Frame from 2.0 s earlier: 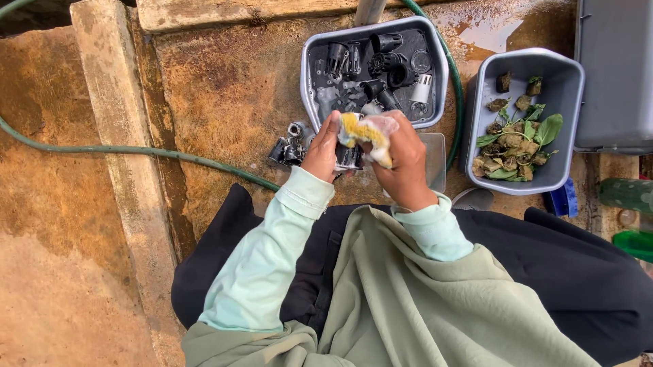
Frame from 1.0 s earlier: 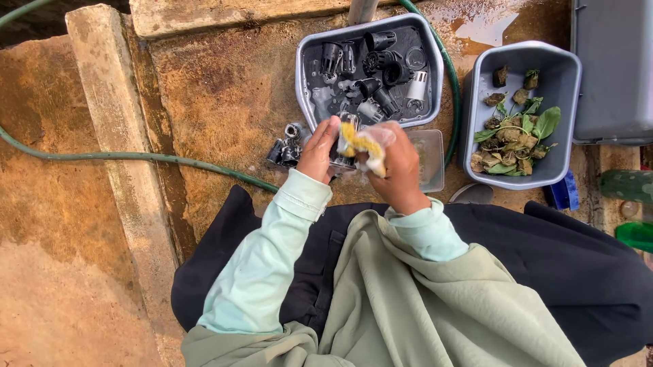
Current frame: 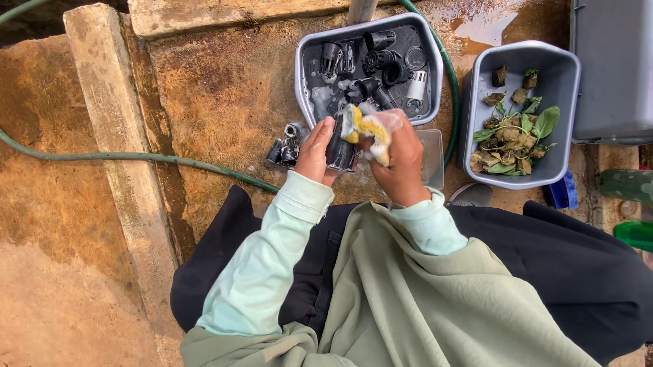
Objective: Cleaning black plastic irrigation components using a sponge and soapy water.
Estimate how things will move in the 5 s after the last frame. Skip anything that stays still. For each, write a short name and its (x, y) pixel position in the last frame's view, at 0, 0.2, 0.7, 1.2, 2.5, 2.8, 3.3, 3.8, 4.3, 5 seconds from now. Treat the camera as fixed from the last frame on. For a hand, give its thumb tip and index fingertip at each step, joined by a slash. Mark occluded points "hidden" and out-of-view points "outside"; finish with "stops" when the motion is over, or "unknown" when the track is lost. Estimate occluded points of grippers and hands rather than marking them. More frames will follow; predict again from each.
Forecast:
yellow soapy sponge: (367, 131) (362, 159) (380, 132) (413, 116) (448, 151) (454, 148) (449, 126) (376, 151) (373, 160) (357, 172)
black slotted plastic cup: (342, 146) (344, 144) (347, 149) (357, 153) (315, 163) (315, 163) hidden hidden hidden hidden
black slotted plastic cup: (384, 99) (384, 99) (384, 99) (384, 99) (384, 99) (384, 101) (379, 81) (343, 134) (341, 141) (341, 147)
left hand: (330, 121)/(348, 123) (324, 120)/(343, 125) (330, 125)/(351, 134) (360, 147)/(362, 130) (368, 142)/(363, 131) (378, 119)/(382, 112) (360, 76)/(355, 73) (326, 122)/(328, 122) (335, 134)/(324, 110) (329, 124)/(332, 121)
right hand: (367, 139)/(372, 122) (358, 161)/(362, 143) (373, 140)/(380, 127) (409, 121)/(414, 108) (444, 150)/(447, 146) (452, 149)/(454, 142) (446, 130)/(454, 118) (364, 161)/(363, 148) (358, 166)/(350, 150) (354, 176)/(349, 169)

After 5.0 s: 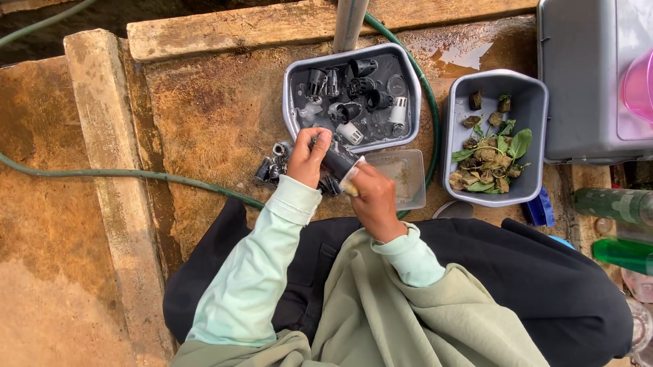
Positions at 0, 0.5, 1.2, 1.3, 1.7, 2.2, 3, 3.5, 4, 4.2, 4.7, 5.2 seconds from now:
yellow soapy sponge: (351, 181) (369, 173) (373, 178) (361, 182) (376, 182) (377, 180) (346, 169) (405, 141) (349, 153) (345, 168) (390, 133) (352, 178)
black slotted plastic cup: (336, 158) (348, 154) (355, 160) (347, 161) (360, 158) (357, 159) (326, 155) (324, 147) (340, 169) (334, 162) (338, 161) (338, 156)
left hand: (324, 138)/(327, 135) (336, 143)/(333, 133) (343, 143)/(346, 133) (340, 144)/(341, 141) (350, 152)/(344, 138) (348, 152)/(348, 138) (323, 140)/(319, 142) (307, 125)/(322, 121) (324, 138)/(345, 139) (319, 136)/(339, 137) (327, 139)/(337, 148) (326, 140)/(341, 145)
right hand: (348, 186)/(343, 178) (361, 170)/(355, 158) (364, 181)/(356, 166) (363, 182)/(355, 172) (369, 181)/(362, 170) (369, 181)/(364, 166) (336, 179)/(337, 172) (402, 156)/(399, 131) (355, 167)/(347, 144) (351, 181)/(345, 157) (385, 144)/(385, 127) (355, 182)/(351, 163)

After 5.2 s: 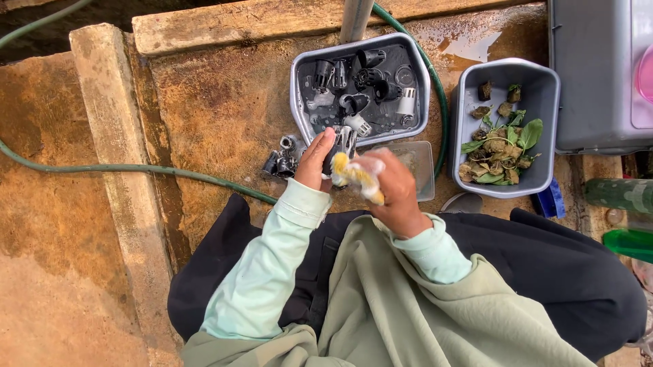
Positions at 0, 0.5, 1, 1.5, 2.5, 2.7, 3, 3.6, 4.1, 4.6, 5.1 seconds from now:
yellow soapy sponge: (355, 174) (379, 174) (363, 166) (370, 142) (351, 178) (379, 127) (367, 173) (431, 167) (440, 163) (439, 158) (427, 133)
black slotted plastic cup: (340, 151) (344, 153) (343, 164) (350, 163) (342, 151) (347, 159) (344, 155) (325, 182) hidden hidden hidden
black slotted plastic cup: hidden hidden hidden hidden (324, 117) (324, 117) (324, 117) (324, 117) (339, 97) (343, 99) (371, 124)
left hand: (327, 135)/(343, 139) (333, 136)/(345, 140) (330, 135)/(350, 148) (335, 138)/(350, 137) (326, 134)/(345, 137) (337, 143)/(350, 145) (332, 139)/(348, 143) (332, 178)/(318, 176) (331, 130)/(320, 108) (318, 106)/(309, 97) (336, 109)/(334, 105)
right hand: (358, 178)/(354, 159) (375, 177)/(380, 161) (365, 170)/(368, 151) (372, 151)/(377, 130) (350, 182)/(353, 164) (379, 132)/(389, 117) (364, 179)/(367, 160) (426, 167)/(434, 162) (437, 164)/(442, 158) (435, 160)/(442, 153) (420, 138)/(424, 126)

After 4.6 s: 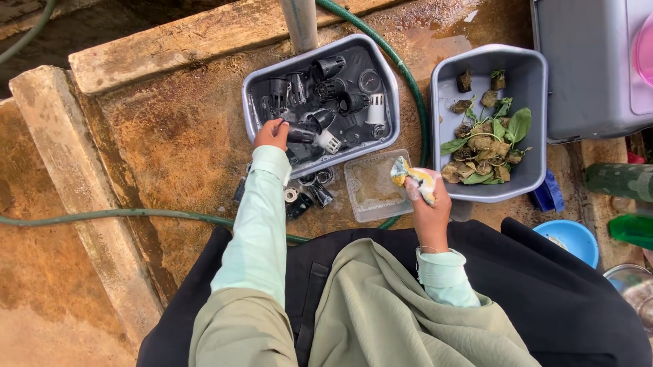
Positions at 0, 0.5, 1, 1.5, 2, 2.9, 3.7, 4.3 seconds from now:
yellow soapy sponge: (412, 178) (383, 170) (325, 239) (334, 234) (342, 221) (300, 234) (314, 243) (346, 184)
black slotted plastic cup: (297, 133) (280, 222) (228, 342) outside outside (267, 246) (237, 301) (212, 361)
left hand: (288, 125)/(277, 116) (287, 149)/(291, 137) (293, 193)/(281, 163) (317, 208)/(297, 172) (309, 217)/(320, 175) (286, 167)/(299, 165) (284, 173)/(303, 175) (290, 186)/(313, 190)
right hand: (407, 182)/(415, 172) (375, 178)/(380, 163) (330, 246)/(308, 232) (327, 222)/(321, 214) (327, 214)/(319, 202) (304, 241)/(293, 227) (312, 242)/(302, 235) (347, 186)/(349, 174)

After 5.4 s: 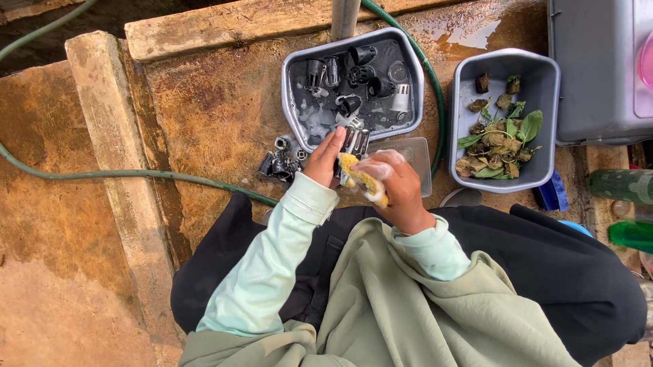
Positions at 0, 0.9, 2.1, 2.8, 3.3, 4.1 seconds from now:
yellow soapy sponge: (361, 177) (363, 169) (390, 143) (406, 159) (412, 162) (426, 140)
black slotted plastic cup: (352, 149) (355, 150) (357, 168) (274, 164) (285, 149) hidden
black slotted plastic cup: (314, 73) (314, 73) (314, 73) (314, 73) (314, 73) (315, 54)
left hand: (334, 133)/(353, 137) (337, 133)/(354, 130) (363, 162)/(364, 153) (275, 160)/(263, 164) (298, 149)/(281, 146) (310, 70)/(305, 49)
right hand: (358, 180)/(361, 165) (364, 166)/(367, 153) (392, 144)/(389, 126) (401, 158)/(408, 150) (406, 160)/(413, 152) (424, 140)/(425, 133)

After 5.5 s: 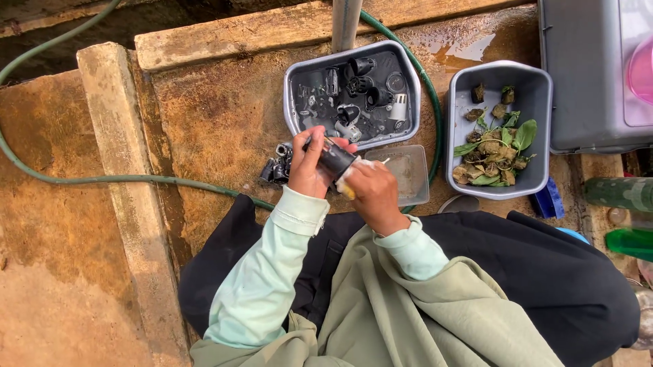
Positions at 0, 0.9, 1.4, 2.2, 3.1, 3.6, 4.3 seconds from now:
yellow soapy sponge: (347, 182) (348, 182) (364, 173) (361, 161) (358, 182) (363, 157) (353, 182)
black slotted plastic cup: (330, 158) (335, 156) (335, 153) (332, 153) (340, 157) (344, 173) (340, 160)
left hand: (315, 137)/(320, 130) (328, 140)/(325, 132) (331, 148)/(328, 132) (312, 137)/(326, 128) (329, 141)/(348, 136) (335, 148)/(349, 150) (323, 142)/(345, 139)
right hand: (349, 183)/(340, 169) (345, 186)/(347, 180) (355, 174)/(348, 171) (362, 168)/(357, 150) (364, 190)/(354, 170) (365, 163)/(367, 144) (347, 189)/(355, 169)

